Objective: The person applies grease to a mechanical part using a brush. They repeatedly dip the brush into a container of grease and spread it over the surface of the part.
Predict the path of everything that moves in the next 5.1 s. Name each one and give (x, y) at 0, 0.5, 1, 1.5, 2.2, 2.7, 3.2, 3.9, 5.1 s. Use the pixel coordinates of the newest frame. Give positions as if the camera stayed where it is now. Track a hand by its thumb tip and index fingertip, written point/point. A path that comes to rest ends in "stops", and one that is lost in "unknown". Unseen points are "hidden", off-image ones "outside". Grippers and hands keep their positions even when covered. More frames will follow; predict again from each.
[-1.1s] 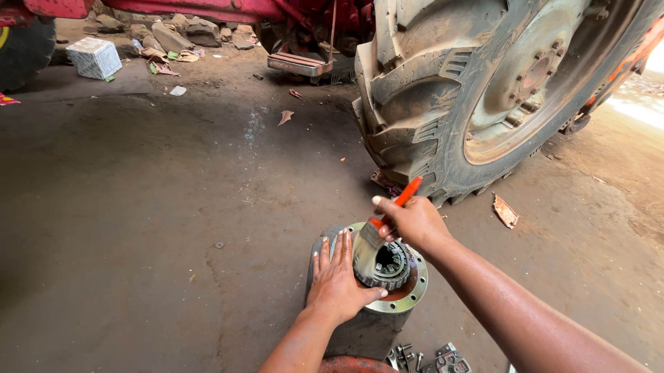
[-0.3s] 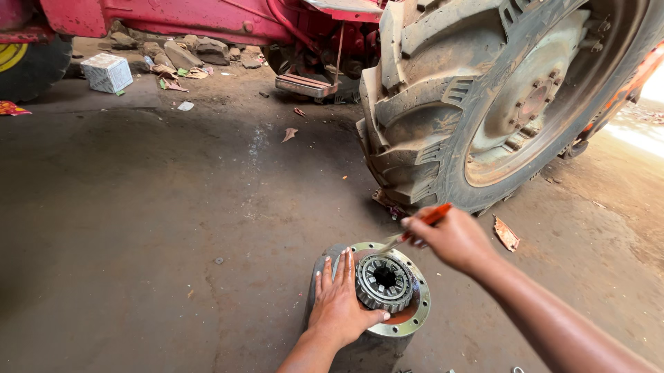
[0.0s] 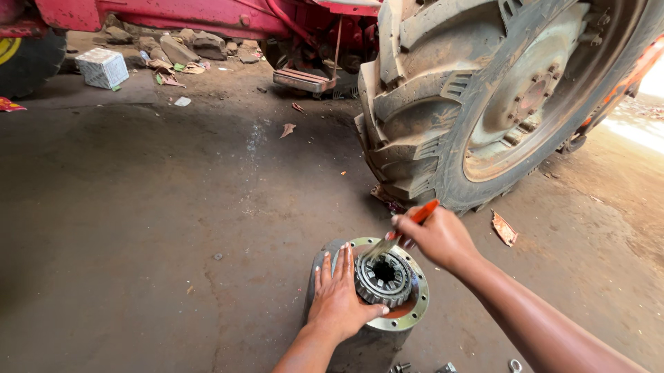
orange-handled paintbrush: (399, 230) (396, 230) (400, 234) (440, 224) (425, 300) (364, 243) (419, 226) (380, 212) (445, 254)
left hand: (386, 312)/(344, 243) (386, 312)/(343, 243) (385, 311)/(345, 244) (384, 312)/(348, 247) (350, 246)/(345, 243) (315, 230)/(315, 233) (324, 231)/(316, 232) (323, 231)/(311, 235) (329, 231)/(313, 231)
right hand: (392, 220)/(397, 236) (392, 227)/(398, 239) (400, 228)/(404, 241) (427, 214)/(435, 237) (423, 290)/(416, 296) (357, 236)/(365, 246) (409, 216)/(422, 232) (368, 214)/(383, 225) (436, 235)/(452, 256)

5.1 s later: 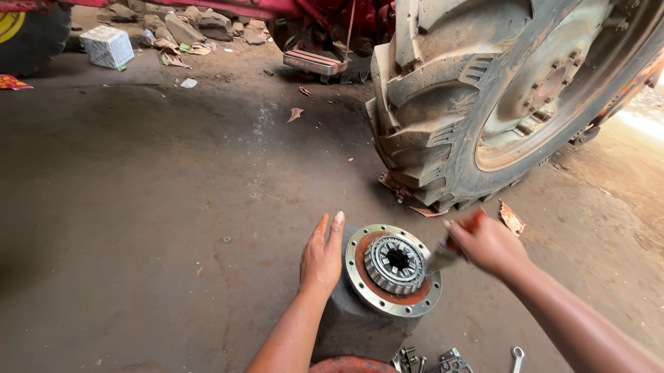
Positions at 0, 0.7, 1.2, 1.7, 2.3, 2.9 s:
orange-handled paintbrush: (453, 241) (449, 239) (433, 283) (369, 219) (458, 262) (461, 262)
left hand: (340, 216)/(322, 216) (341, 217)/(322, 218) (340, 218)/(324, 219) (322, 213)/(319, 218) (329, 214)/(318, 216) (347, 217)/(329, 216)
right hand: (445, 223)/(460, 244) (438, 221)/(445, 245) (431, 269)/(432, 288) (358, 210)/(368, 231) (451, 255)/(452, 268) (451, 237)/(454, 265)

